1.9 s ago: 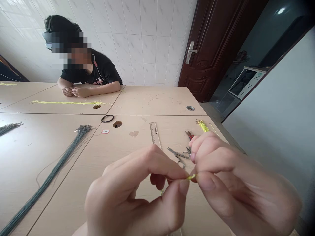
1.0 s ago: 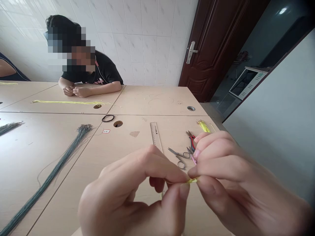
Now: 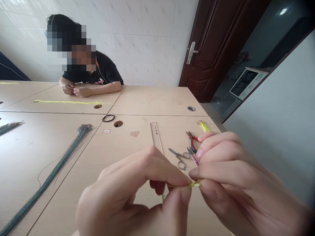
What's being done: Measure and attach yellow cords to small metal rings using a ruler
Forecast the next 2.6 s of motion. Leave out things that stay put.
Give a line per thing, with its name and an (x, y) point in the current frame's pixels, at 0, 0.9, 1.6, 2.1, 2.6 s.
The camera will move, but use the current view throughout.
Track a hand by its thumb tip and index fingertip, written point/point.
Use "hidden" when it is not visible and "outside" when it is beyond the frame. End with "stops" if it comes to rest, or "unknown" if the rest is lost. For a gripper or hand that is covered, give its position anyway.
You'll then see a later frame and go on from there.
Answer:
single yellow cord: (194, 184) (179, 164) (252, 185) (241, 166) (233, 152)
left hand: (167, 184)/(184, 197) (171, 160)/(176, 176) outside unknown
right hand: (199, 186)/(195, 185) (197, 161)/(195, 167) (238, 108)/(238, 108) unknown

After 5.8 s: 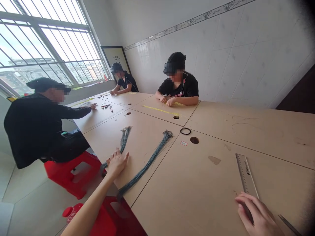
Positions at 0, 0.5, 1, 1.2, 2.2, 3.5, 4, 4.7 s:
gray-green cord bundle: (122, 146) (120, 143) (123, 143) (127, 146) (134, 147) (133, 150) stops
left hand: (125, 153)/(121, 149) (130, 131)/(127, 130) (142, 129)/(140, 126) (153, 130)/(151, 126) (118, 164)/(118, 159) (176, 155)/(176, 146) (188, 176)/(189, 166) (173, 175)/(173, 165)

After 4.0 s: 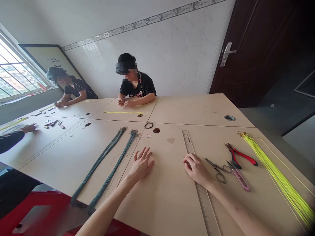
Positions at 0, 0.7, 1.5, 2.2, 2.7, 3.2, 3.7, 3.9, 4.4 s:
gray-green cord bundle with metal rings: (115, 168) (115, 168) (115, 168) (115, 168) (115, 168) (116, 167) (117, 168) (117, 168) (118, 176)
left hand: (153, 162)/(153, 154) (140, 167)/(139, 159) (127, 189)/(129, 179) (103, 202)/(103, 205) (132, 158)/(126, 153) (127, 167)/(120, 160) (121, 172)/(114, 166) (124, 171)/(116, 164) (105, 207)/(103, 204)
right hand: (183, 163)/(183, 161) (162, 156)/(162, 154) (141, 142)/(141, 139) (139, 133)/(140, 132) (138, 133)/(139, 131) (137, 132)/(137, 129) (132, 138)/(130, 134) (127, 147)/(125, 144) (130, 150)/(129, 146)

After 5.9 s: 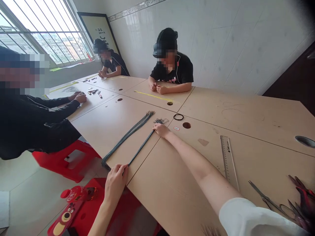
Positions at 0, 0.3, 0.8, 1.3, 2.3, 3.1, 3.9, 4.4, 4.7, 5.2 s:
gray-green cord bundle with metal rings: (140, 149) (140, 149) (145, 144) (149, 136) (144, 150) stops
left hand: (129, 168)/(128, 166) (129, 163)/(127, 160) (161, 125)/(159, 121) (163, 118)/(162, 115) (163, 114)/(162, 113) (162, 103)/(160, 103) (155, 19)/(150, 23) unknown
right hand: (153, 133)/(153, 130) (152, 133)/(152, 130) (201, 143)/(199, 140) (226, 197)/(219, 196) (234, 202)/(226, 200) (232, 201)/(225, 201) (233, 202)/(226, 202) (228, 203)/(226, 201) (225, 204)/(224, 197) (265, 208)/(270, 199)

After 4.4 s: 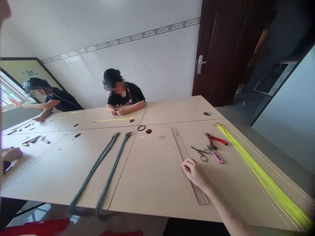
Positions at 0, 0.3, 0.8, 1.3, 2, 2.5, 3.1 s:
single gray-green cord: hidden hidden (171, 179) (170, 177) (182, 184) stops
small metal scissors: (201, 153) (201, 153) (201, 153) (190, 149) (184, 144) stops
pink thread snips: (216, 155) (216, 155) (216, 155) (203, 147) (194, 147) stops
right hand: (181, 166)/(181, 166) (180, 168)/(180, 165) (197, 156)/(197, 150) (197, 144)/(200, 138) (195, 156)/(191, 156) (194, 165)/(192, 165) (195, 164)/(194, 166)

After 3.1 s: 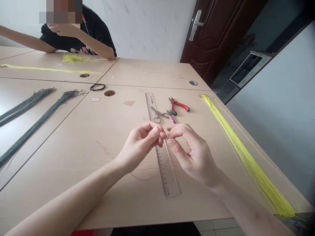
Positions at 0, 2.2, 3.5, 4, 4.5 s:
clear plastic ruler: (161, 140) (151, 174) hidden hidden hidden
right hand: (170, 142)/(169, 144) outside/(139, 218) unknown

